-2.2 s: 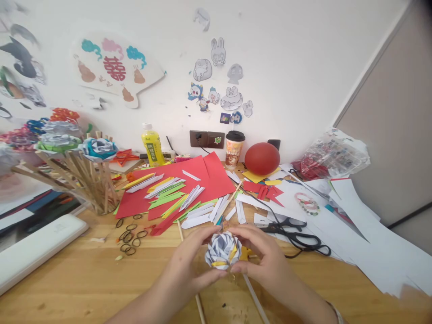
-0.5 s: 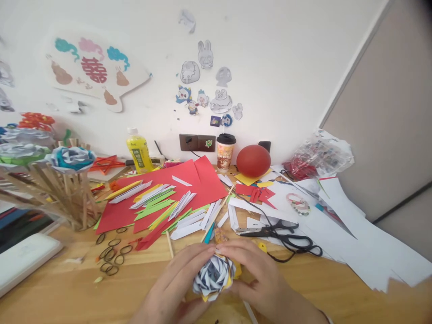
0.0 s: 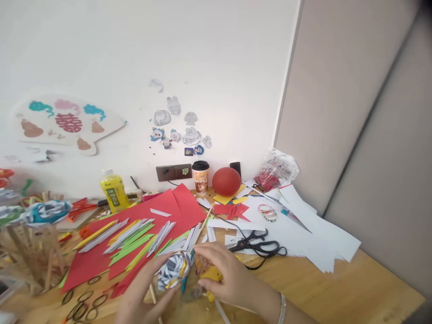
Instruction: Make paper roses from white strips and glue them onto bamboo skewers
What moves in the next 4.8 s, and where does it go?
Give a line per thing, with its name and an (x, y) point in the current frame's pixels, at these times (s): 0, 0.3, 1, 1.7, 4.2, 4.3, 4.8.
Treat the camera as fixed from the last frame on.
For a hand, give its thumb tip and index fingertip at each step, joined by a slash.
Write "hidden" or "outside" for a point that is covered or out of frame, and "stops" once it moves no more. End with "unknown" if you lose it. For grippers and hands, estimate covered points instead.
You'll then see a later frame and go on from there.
white and yellow paper rose: (173, 270) (167, 260) (128, 240) (148, 251) (154, 272) (157, 262) (164, 279)
left hand: (173, 278)/(170, 257) (168, 268)/(165, 250) (135, 245)/(122, 231) (151, 258)/(145, 240) (160, 273)/(158, 250) (156, 273)/(157, 249) (165, 289)/(161, 259)
right hand: (201, 284)/(194, 250) (213, 254)/(203, 244) (220, 252)/(211, 249) (223, 251)/(217, 244) (57, 216)/(64, 212) (77, 203)/(84, 202) (180, 209)/(177, 214)

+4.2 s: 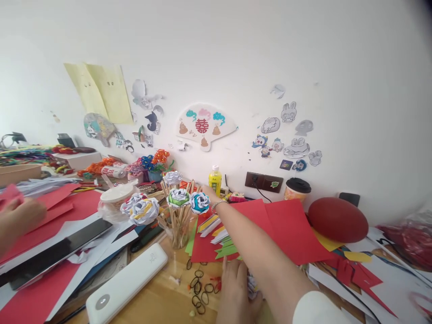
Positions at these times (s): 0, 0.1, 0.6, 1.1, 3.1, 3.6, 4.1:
white and yellow paper rose: (252, 286) (256, 279) outside outside outside outside outside
thin metal wire: hidden hidden (316, 281) outside outside hidden hidden
left hand: (256, 291)/(256, 264) (255, 290)/(258, 265) outside/(312, 322) outside outside unknown
right hand: (192, 192)/(193, 190) (203, 187)/(204, 186) (351, 272)/(332, 268) outside unknown

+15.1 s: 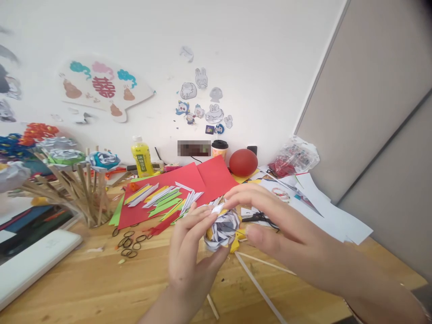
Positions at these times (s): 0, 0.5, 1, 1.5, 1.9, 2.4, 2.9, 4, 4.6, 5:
white and yellow paper rose: (221, 229) (220, 230) (223, 226) (227, 232) (228, 238) (226, 240) stops
thin metal wire: hidden hidden hidden (230, 258) (230, 256) (228, 260) (224, 262) (220, 271) (221, 278) (220, 278)
left hand: (221, 231)/(221, 215) (220, 232)/(218, 215) (230, 234)/(221, 202) (234, 237)/(229, 202) (226, 226)/(235, 206) (236, 241)/(239, 215) (237, 239)/(239, 225) (242, 252)/(238, 223) (243, 249)/(240, 225) (244, 248)/(242, 219)
right hand: (240, 231)/(223, 211) (235, 235)/(212, 214) (233, 210)/(217, 206) (222, 185)/(217, 206) (218, 189)/(215, 210) (213, 193)/(219, 213) (213, 192)/(219, 210) (219, 214)/(212, 207) (219, 226)/(210, 217) (223, 217)/(216, 222)

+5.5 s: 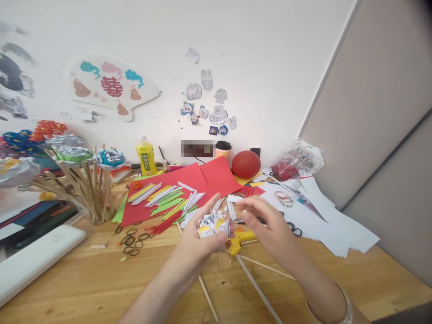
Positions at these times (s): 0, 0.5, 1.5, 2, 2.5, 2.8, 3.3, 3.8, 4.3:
white and yellow paper rose: (213, 227) (210, 225) (202, 228) (215, 251) (219, 258) (228, 269) (225, 279) (229, 282) (227, 283)
left hand: (232, 232)/(219, 196) (227, 228)/(213, 190) (221, 233)/(208, 185) (233, 263)/(218, 195) (236, 269)/(228, 209) (244, 290)/(234, 210) (242, 314)/(222, 205) (242, 316)/(223, 206) (237, 321)/(224, 210)
right hand: (237, 214)/(231, 210) (210, 247)/(208, 263) (215, 270)/(214, 295) (215, 268)/(206, 245) (226, 263)/(203, 251) (276, 305)/(245, 239) (237, 275)/(242, 285) (233, 272)/(245, 276) (235, 276)/(249, 285)

